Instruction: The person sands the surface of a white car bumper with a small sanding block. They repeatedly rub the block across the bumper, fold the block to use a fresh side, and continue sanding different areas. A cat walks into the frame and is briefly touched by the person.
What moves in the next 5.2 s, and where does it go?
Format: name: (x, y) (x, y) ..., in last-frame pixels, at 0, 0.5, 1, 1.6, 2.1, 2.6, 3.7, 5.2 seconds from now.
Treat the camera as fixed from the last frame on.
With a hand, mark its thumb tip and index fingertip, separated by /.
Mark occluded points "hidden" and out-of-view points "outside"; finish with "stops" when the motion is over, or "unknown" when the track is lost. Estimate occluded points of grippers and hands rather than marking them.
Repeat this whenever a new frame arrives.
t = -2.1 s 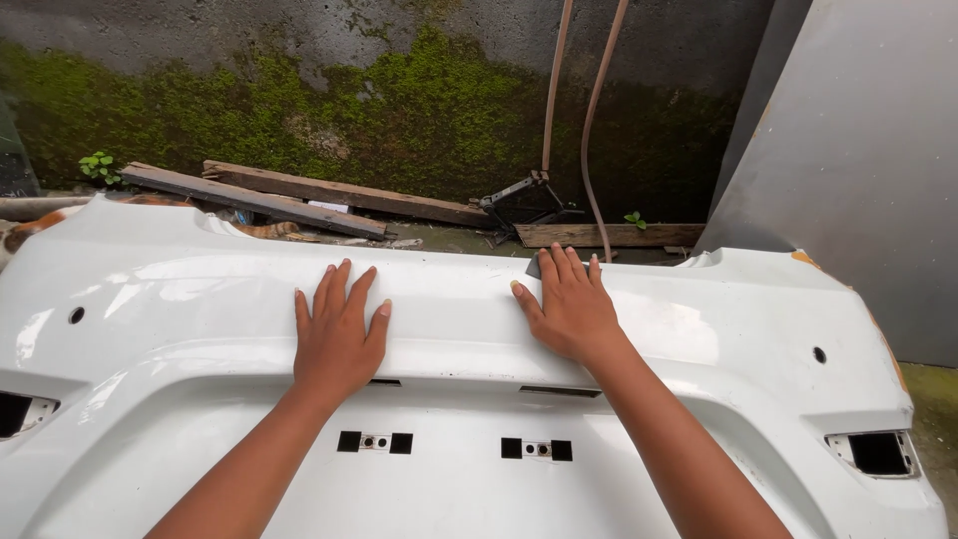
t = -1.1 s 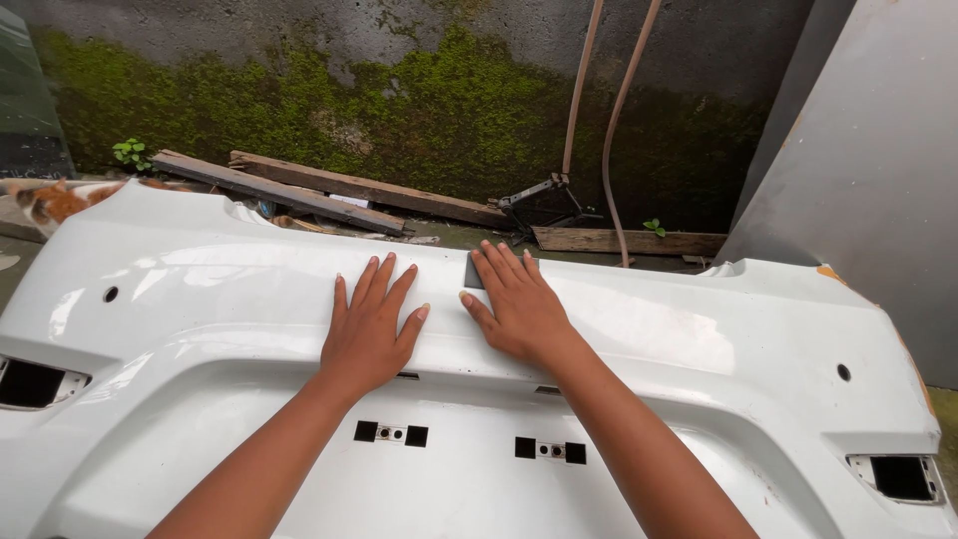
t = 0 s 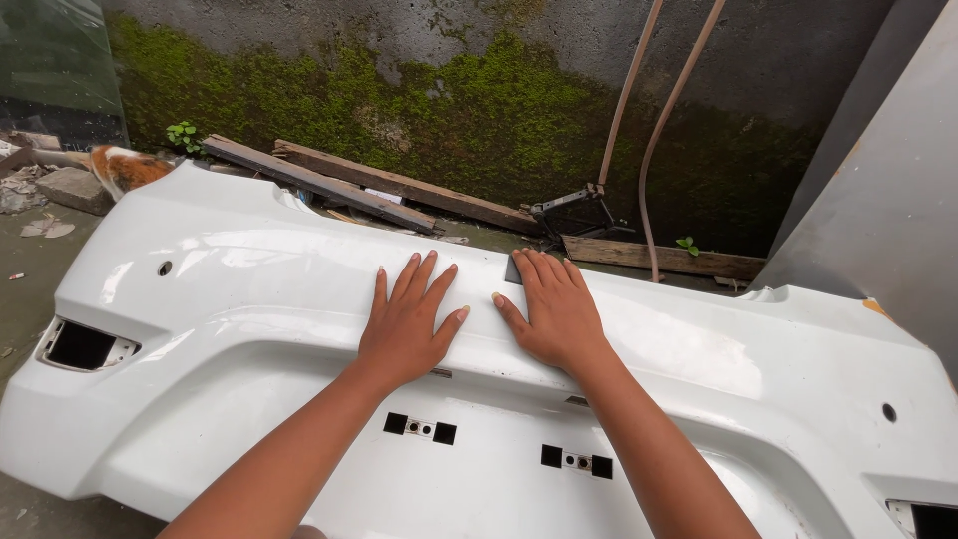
dark grey folded sandpaper: (515, 271) (514, 277) (510, 299) (509, 314) (512, 317) (515, 320) (487, 278) (483, 269)
left hand: (463, 310)/(453, 272) (462, 310)/(454, 272) (462, 311)/(455, 274) (497, 342)/(494, 295) (498, 344)/(495, 296) (498, 343)/(496, 301) (477, 307)/(479, 307) (465, 298)/(466, 262)
right hand: (497, 298)/(516, 258) (500, 302)/(510, 263) (510, 307)/(503, 275) (511, 308)/(507, 290) (510, 309)/(507, 283) (513, 301)/(524, 302) (516, 297)/(526, 295) (504, 321)/(502, 306)

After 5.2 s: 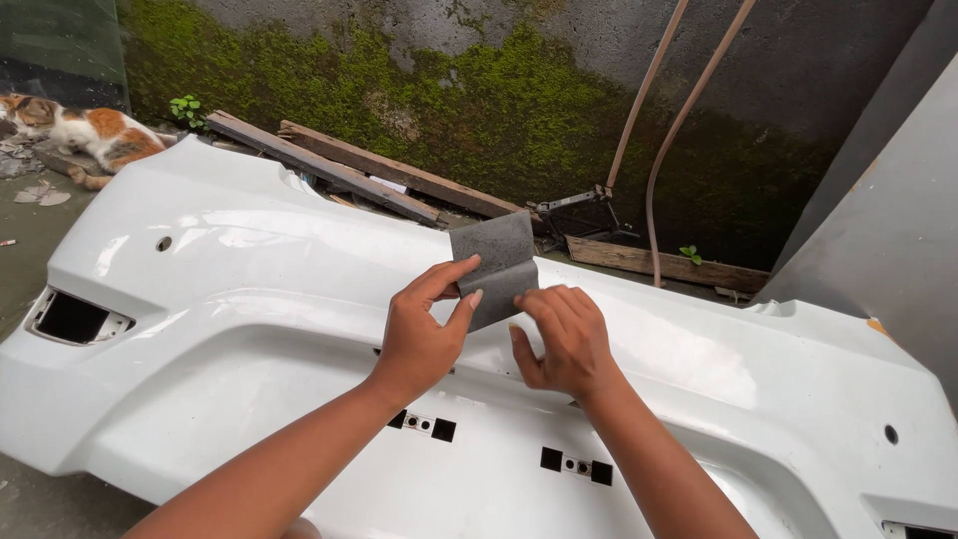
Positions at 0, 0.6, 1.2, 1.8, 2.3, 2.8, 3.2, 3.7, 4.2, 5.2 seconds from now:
dark grey folded sandpaper: (494, 266) (503, 269) (512, 288) (518, 316) (519, 286) (535, 270) (520, 275) (513, 263) (517, 260) (509, 265)
left hand: (475, 295)/(477, 259) (487, 302)/(482, 263) (488, 302)/(492, 284) (486, 306)/(502, 297) (483, 307)/(488, 278) (495, 322)/(496, 288) (496, 325)/(497, 290) (480, 309)/(481, 271) (482, 310)/(483, 274) (493, 332)/(488, 287)
right hand: (512, 321)/(512, 306) (530, 298)/(531, 268) (529, 299)/(534, 298) (518, 319)/(528, 318) (521, 311)/(509, 271) (534, 282)/(531, 264) (525, 293)/(512, 273) (527, 281)/(508, 254) (534, 281)/(514, 253) (523, 288)/(503, 254)

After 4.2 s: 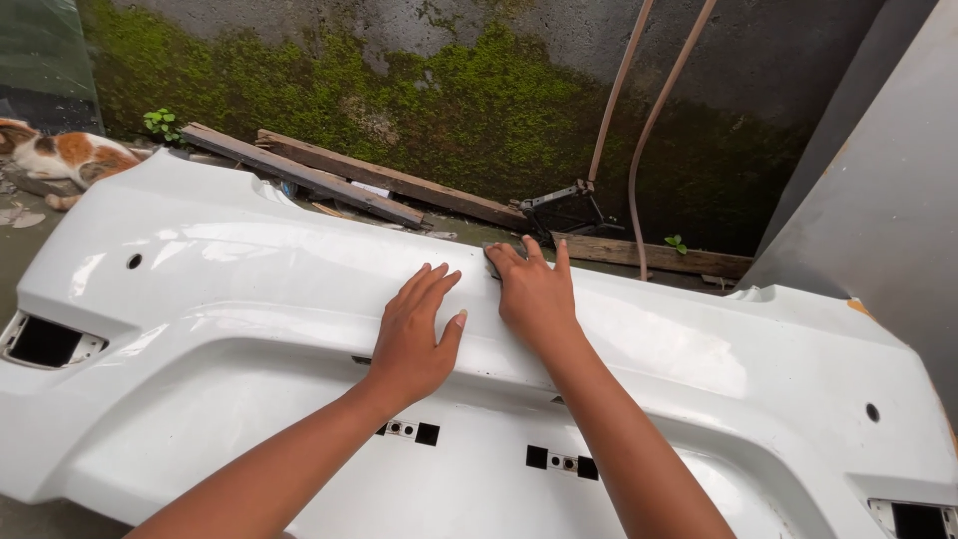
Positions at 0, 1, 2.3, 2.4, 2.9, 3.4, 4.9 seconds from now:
dark grey folded sandpaper: (494, 260) (486, 267) (598, 297) (599, 293) (609, 285) (611, 298) (599, 287)
left hand: (458, 314)/(458, 277) (470, 336)/(464, 290) (579, 299)/(579, 270) (579, 297)/(573, 269) (583, 305)/(577, 274) (581, 309)/(582, 279) (588, 308)/(585, 280)
right hand: (512, 281)/(492, 254) (501, 288)/(480, 255) (601, 320)/(601, 284) (602, 315)/(601, 283) (605, 296)/(603, 272) (601, 313)/(606, 283) (600, 296)/(597, 275)

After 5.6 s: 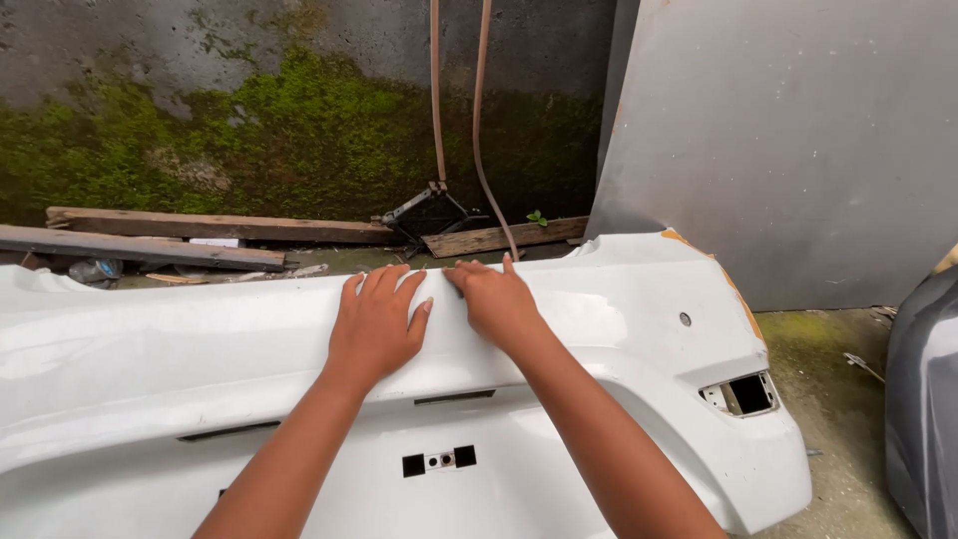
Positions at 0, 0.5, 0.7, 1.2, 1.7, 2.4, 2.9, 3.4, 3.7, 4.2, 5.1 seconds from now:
dark grey folded sandpaper: (455, 283) (447, 295) (498, 275) (557, 285) (612, 280) (611, 279) (578, 282) (601, 274) (565, 282) (537, 323) (536, 308)
left hand: (424, 304)/(422, 278) (428, 302)/(423, 279) (416, 307)/(447, 286) (515, 294)/(513, 274) (537, 313)/(532, 286) (537, 317)/(532, 285) (537, 317)/(533, 286) (529, 310)/(526, 283) (524, 307)/(523, 276) (481, 319)/(499, 298) (455, 353)/(444, 316)
right hand: (478, 294)/(450, 274) (466, 308)/(442, 280) (516, 290)/(493, 266) (569, 303)/(554, 272) (624, 303)/(611, 269) (626, 301)/(612, 266) (597, 307)/(572, 270) (614, 300)/(597, 264) (584, 308)/(557, 269) (557, 337)/(524, 303) (552, 333)/(530, 290)

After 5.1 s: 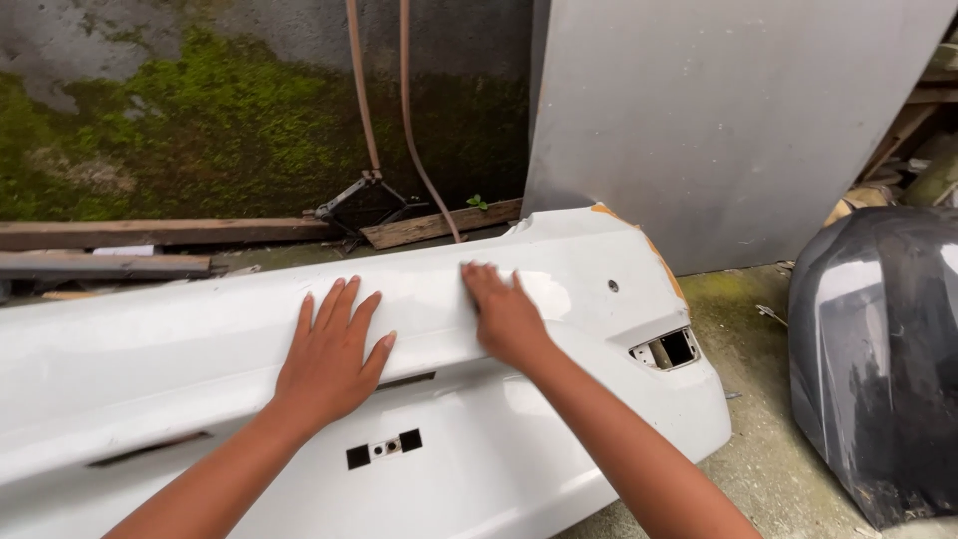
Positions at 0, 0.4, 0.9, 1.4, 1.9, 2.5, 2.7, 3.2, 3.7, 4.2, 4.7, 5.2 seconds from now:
dark grey folded sandpaper: (472, 287) (505, 287) (541, 297) (528, 299) (549, 304) (553, 295) (543, 305) (537, 303) (539, 262) (535, 250) (526, 253) (536, 278)
left hand: (390, 337)/(377, 302) (472, 320)/(477, 288) (518, 314)/(513, 286) (524, 317)/(514, 290) (523, 316)/(513, 291) (522, 316)/(514, 291) (522, 316)/(514, 290) (521, 316)/(514, 290) (522, 315)/(510, 285) stops
right hand: (489, 310)/(465, 270) (523, 311)/(498, 277) (561, 322)/(539, 285) (552, 329)/(527, 289) (570, 326)/(549, 292) (574, 318)/(555, 284) (566, 329)/(544, 294) (555, 327)/(536, 291) (550, 284)/(537, 250) (548, 272)/(531, 241) (542, 272)/(525, 241) (549, 296)/(530, 266)

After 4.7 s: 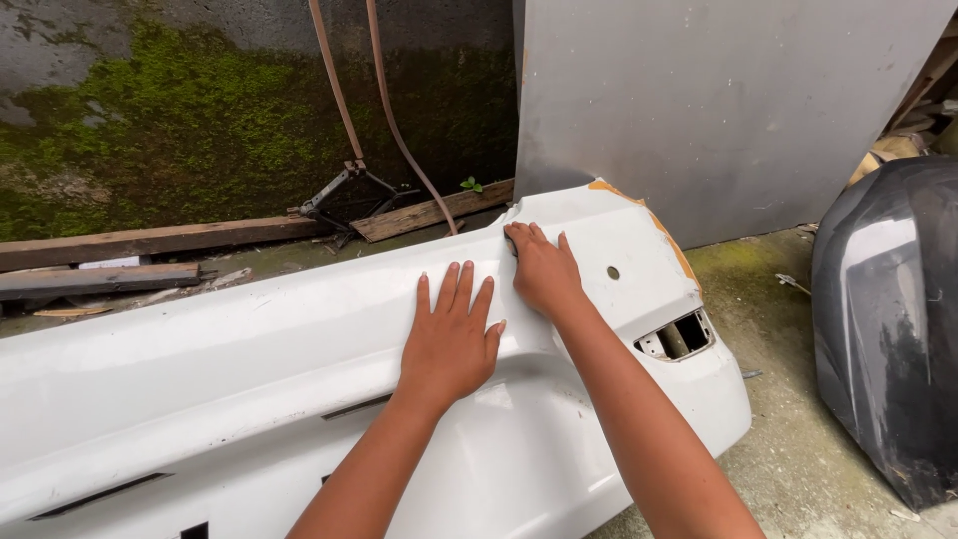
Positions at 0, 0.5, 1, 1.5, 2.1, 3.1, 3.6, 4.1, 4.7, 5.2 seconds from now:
dark grey folded sandpaper: (512, 243) (523, 271) (512, 329) (548, 285) (530, 287) (516, 305) (529, 255) (531, 255) (520, 258) (523, 262)
left hand: (502, 319)/(490, 283) (500, 318)/(489, 282) (489, 317)/(491, 283) (490, 317)/(492, 284) (491, 318)/(492, 285) (495, 318)/(491, 284) (494, 318)/(492, 285) (495, 318)/(491, 285) (493, 318)/(490, 284) (499, 274)/(483, 246)
right hand: (530, 263)/(510, 230) (538, 290)/(516, 258) (514, 351)/(506, 312) (554, 308)/(548, 274) (536, 306)/(532, 272) (504, 319)/(508, 286) (535, 270)/(523, 238) (544, 275)/(528, 242) (532, 277)/(519, 242) (528, 280)/(518, 242)

